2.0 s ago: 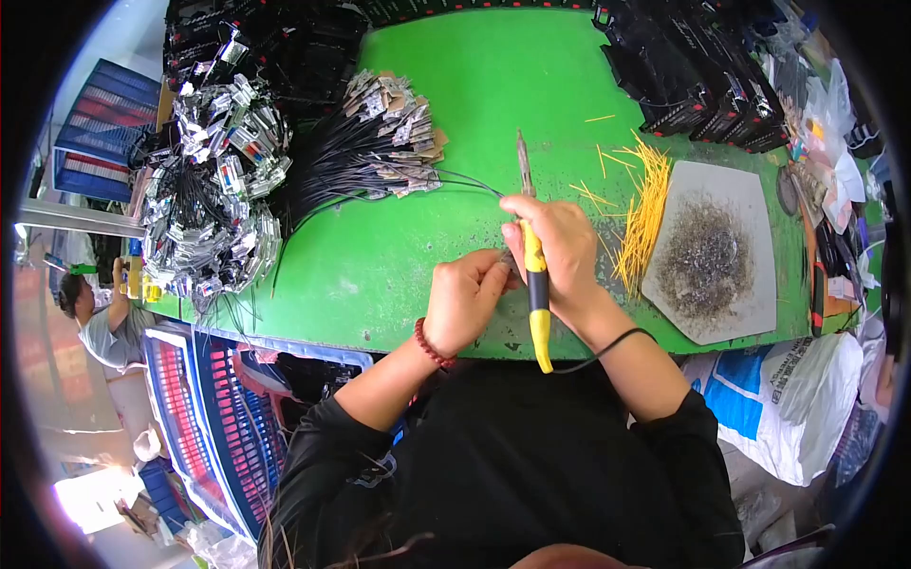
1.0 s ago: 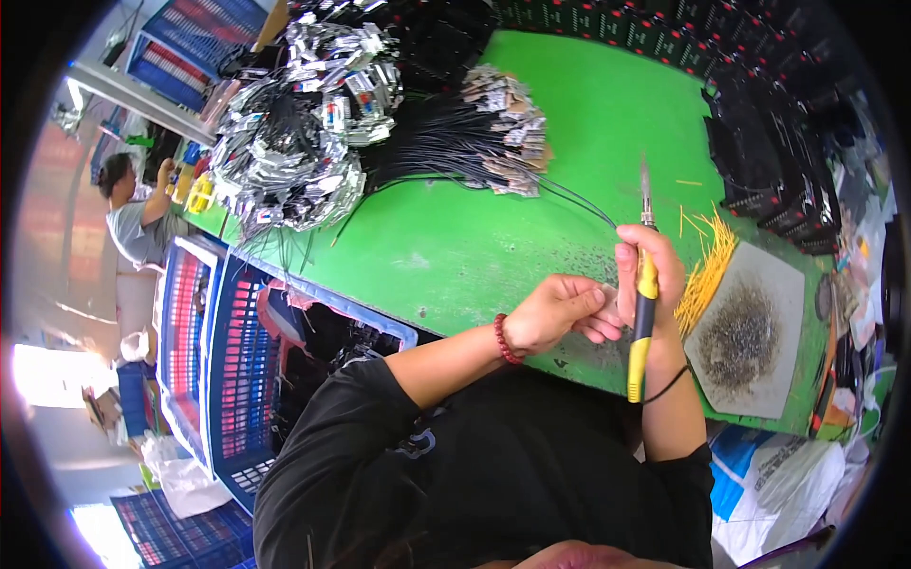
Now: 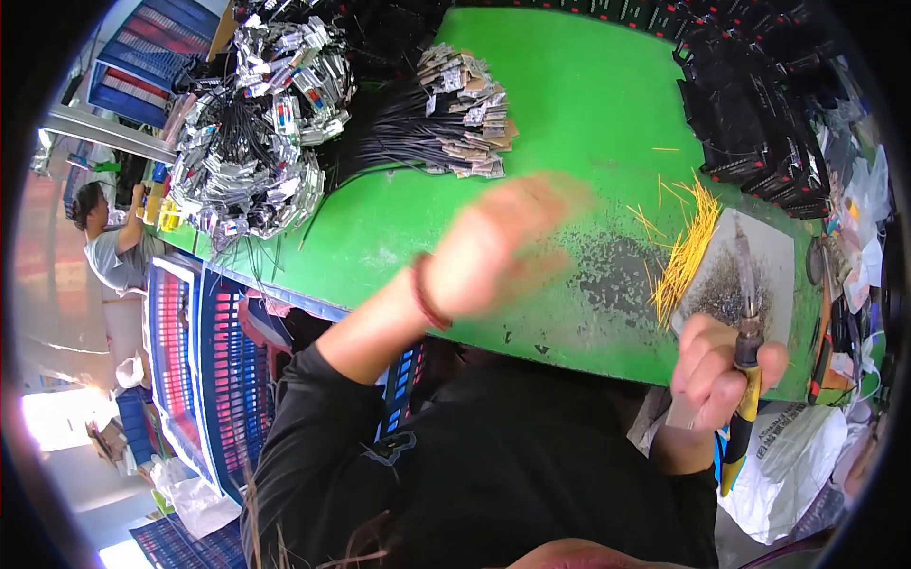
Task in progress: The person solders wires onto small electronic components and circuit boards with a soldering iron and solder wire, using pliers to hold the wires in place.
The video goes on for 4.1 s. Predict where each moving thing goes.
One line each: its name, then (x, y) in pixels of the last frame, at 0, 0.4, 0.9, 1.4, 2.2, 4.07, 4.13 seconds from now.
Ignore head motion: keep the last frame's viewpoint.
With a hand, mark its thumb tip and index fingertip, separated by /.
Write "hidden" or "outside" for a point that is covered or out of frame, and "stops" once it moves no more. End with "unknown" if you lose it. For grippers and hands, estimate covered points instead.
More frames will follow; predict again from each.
yellow and black soldering iron: (747, 363) (733, 319) (616, 340) (604, 333) (750, 389) (672, 354) (671, 352)
black cable with small circuit board: (584, 250) (526, 262) (507, 285) (488, 281) (484, 268) stops
black cable with small circuit board: (379, 93) (426, 110) stops
short yellow wire: hidden hidden hidden hidden (653, 279) (585, 292) (585, 291)
left hand: (562, 243)/(584, 196) (548, 270)/(551, 266) (522, 284)/(528, 279) (485, 285)/(503, 275) (640, 276)/(648, 267) (572, 293)/(574, 291) (572, 292)/(573, 291)
right hand: (726, 398)/(759, 354) (719, 277)/(722, 250) (593, 322)/(603, 287) (584, 314)/(584, 286) (751, 371)/(760, 345) (648, 340)/(657, 331) (646, 338)/(656, 330)

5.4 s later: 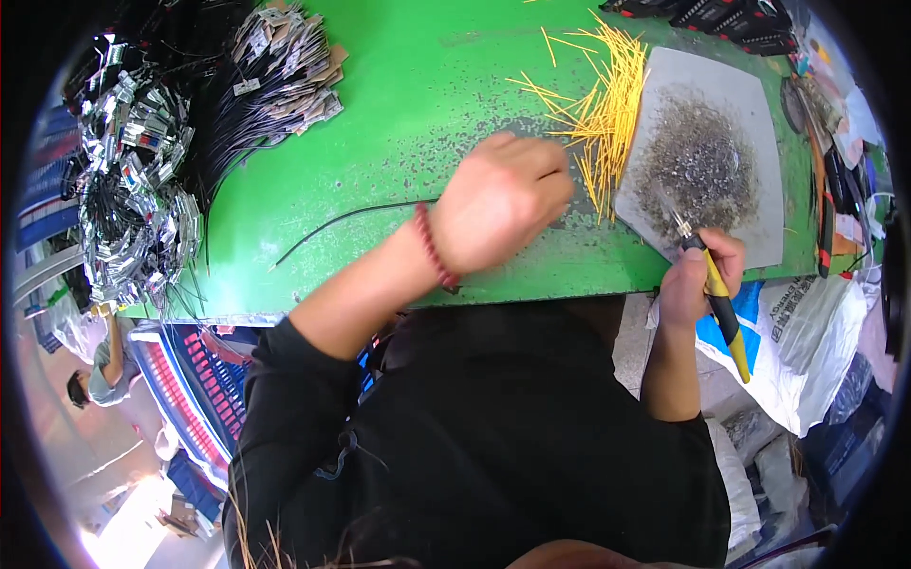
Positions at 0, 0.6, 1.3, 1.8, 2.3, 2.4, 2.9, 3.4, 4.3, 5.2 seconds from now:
yellow and black soldering iron: (709, 279) (704, 276) (652, 230) (630, 220) (557, 229) (552, 226) (554, 219) (554, 214) (651, 229) (612, 266)
short yellow wire: hidden (581, 165) (479, 129) (457, 112) (400, 88) (400, 89) (407, 87) (412, 92) (463, 164) (488, 213)
left hand: (554, 208)/(558, 201) (564, 163)/(565, 154) (466, 131)/(463, 121) (450, 125)/(442, 120) (401, 101)/(400, 98) (396, 99)/(400, 98) (403, 97)/(409, 96) (411, 100)/(414, 98) (458, 173)/(454, 165) (477, 217)/(473, 218)
right hand: (691, 246)/(703, 236) (685, 250)/(700, 236) (612, 208)/(632, 187) (586, 195)/(605, 177) (501, 216)/(526, 186) (495, 214)/(520, 184) (498, 202)/(520, 177) (499, 198)/(519, 172) (618, 206)/(625, 186) (576, 254)/(594, 238)

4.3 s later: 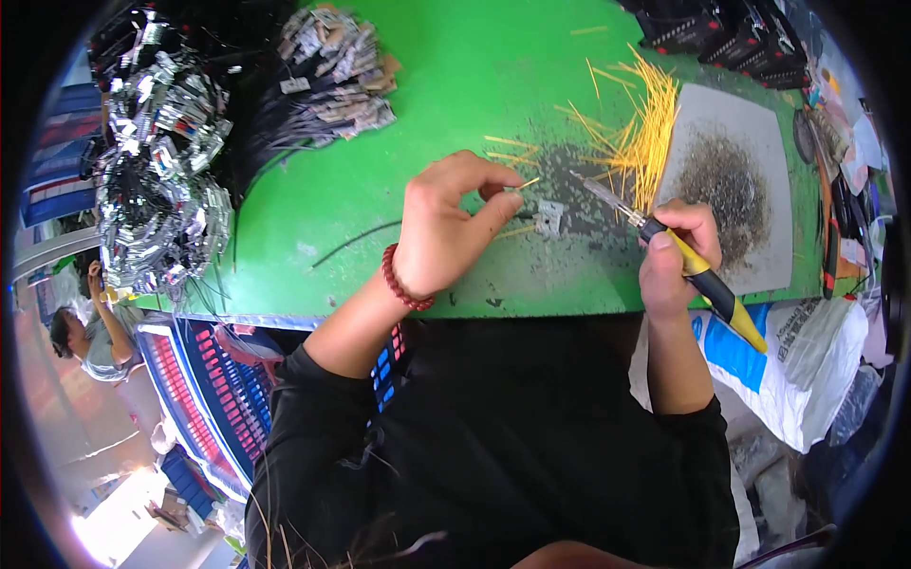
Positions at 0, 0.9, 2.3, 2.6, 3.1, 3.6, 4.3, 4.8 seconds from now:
yellow and black soldering iron: (680, 256) (642, 288) (634, 257) (636, 257) (765, 323) (713, 149) (595, 199) (628, 160)
short yellow wire: (521, 186) (533, 233) (511, 233) stops
silver component with black wires: hidden hidden (149, 216) (155, 249) (243, 204) outside (462, 98) (286, 64)
left hand: (513, 195)/(511, 187) (521, 236)/(519, 238) (151, 233)/(147, 221) (148, 268)/(144, 267) (206, 239)/(187, 244) (426, 1)/outside (487, 77)/(489, 61) (299, 49)/(292, 35)
right hand: (653, 235)/(659, 217) (611, 276)/(626, 262) (597, 216)/(602, 180) (602, 218)/(606, 182) (747, 283)/(760, 231) (587, 56)/outside (498, 185)/(525, 137) (598, 132)/(571, 96)

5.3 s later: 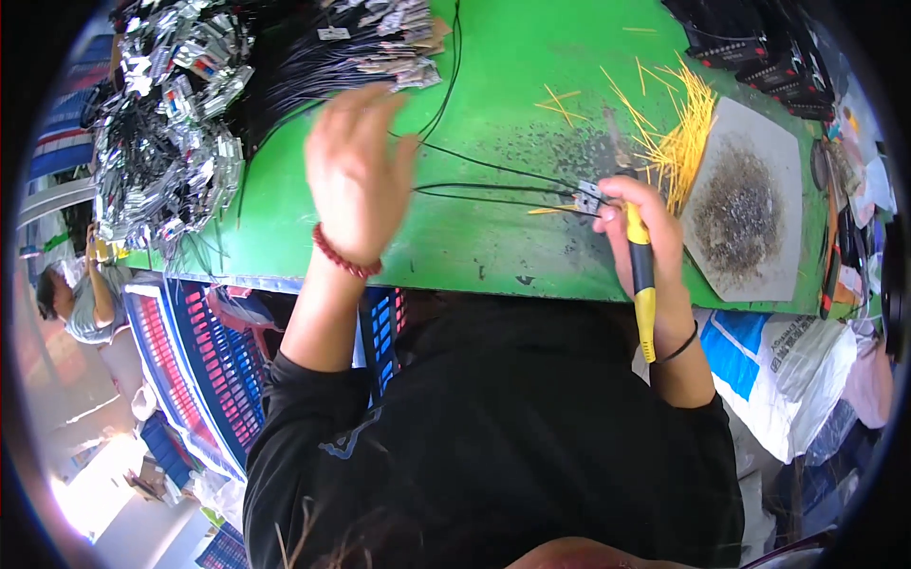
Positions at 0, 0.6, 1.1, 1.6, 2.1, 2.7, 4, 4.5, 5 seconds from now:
yellow and black soldering iron: (638, 239) (656, 250) (656, 258) (663, 244) (659, 254) (780, 305) (685, 277) stops
silver component with black wires: (349, 74) (360, 146) stops
left hand: (404, 134)/(402, 93) (579, 236)/(588, 229) (591, 231)/(593, 224) (586, 222)/(589, 216) (580, 224)/(582, 217) (571, 207)/(575, 201) (578, 198)/(572, 198) stops
right hand: (605, 208)/(602, 187) (623, 214)/(634, 189) (610, 234)/(631, 202) (612, 224)/(640, 185) (621, 228)/(642, 203) (777, 271)/(780, 269) (664, 259)/(676, 251) stops

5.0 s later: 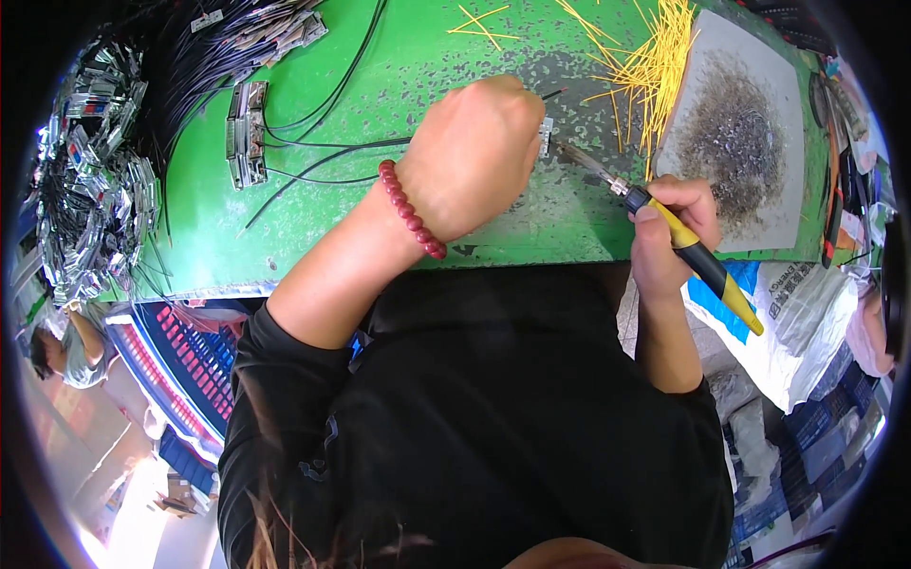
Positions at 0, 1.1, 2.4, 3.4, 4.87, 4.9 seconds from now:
yellow and black soldering iron: (666, 228) (677, 212) (666, 191) (684, 230) (661, 222) (662, 223)
left hand: (524, 132)/(513, 133) (521, 131)/(509, 130) (547, 154)/(547, 149) (525, 133)/(518, 132) stops
right hand: (635, 206)/(654, 195) (665, 191)/(671, 144) (594, 154)/(634, 110) (658, 208)/(650, 162) (626, 201)/(643, 191) (626, 201)/(642, 191)

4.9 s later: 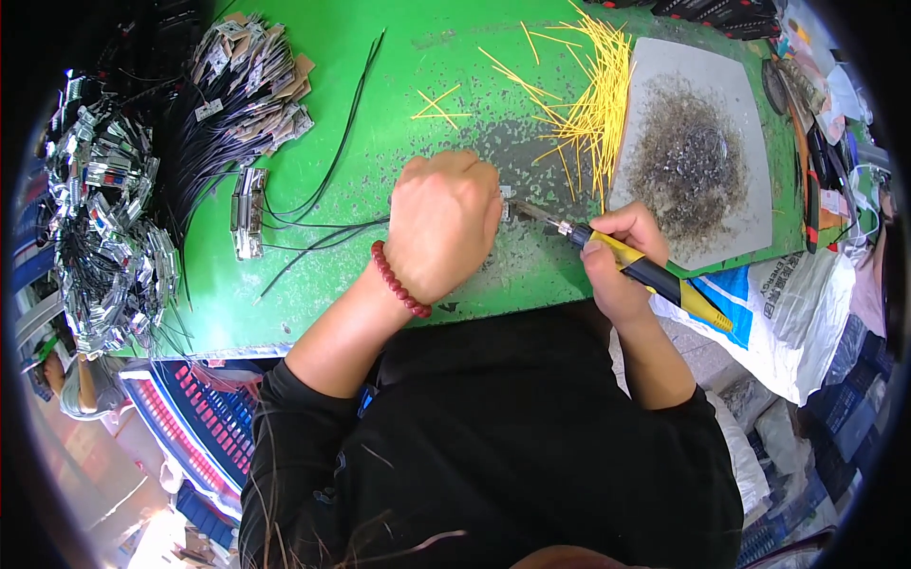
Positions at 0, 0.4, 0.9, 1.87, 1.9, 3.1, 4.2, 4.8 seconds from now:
yellow and black soldering iron: (621, 257) (631, 261) (631, 263) (539, 184) (547, 185) (588, 196) (576, 207) (528, 227)
black cable with small circuit board: (367, 225) (367, 225) (359, 227) (301, 261) (305, 259) (340, 249) (357, 238) (372, 224)
left hand: (490, 195)/(480, 198) (488, 195)/(480, 200) (498, 205)/(490, 195) (425, 213)/(416, 204) (430, 215)/(422, 203) (497, 222)/(481, 222) (482, 221)/(471, 222) (489, 224)/(486, 215)
right hand: (584, 244)/(599, 232) (594, 243)/(608, 229) (603, 251)/(615, 234) (472, 188)/(471, 126) (474, 191)/(474, 130) (510, 212)/(522, 151) (528, 198)/(528, 168) (506, 223)/(491, 185)

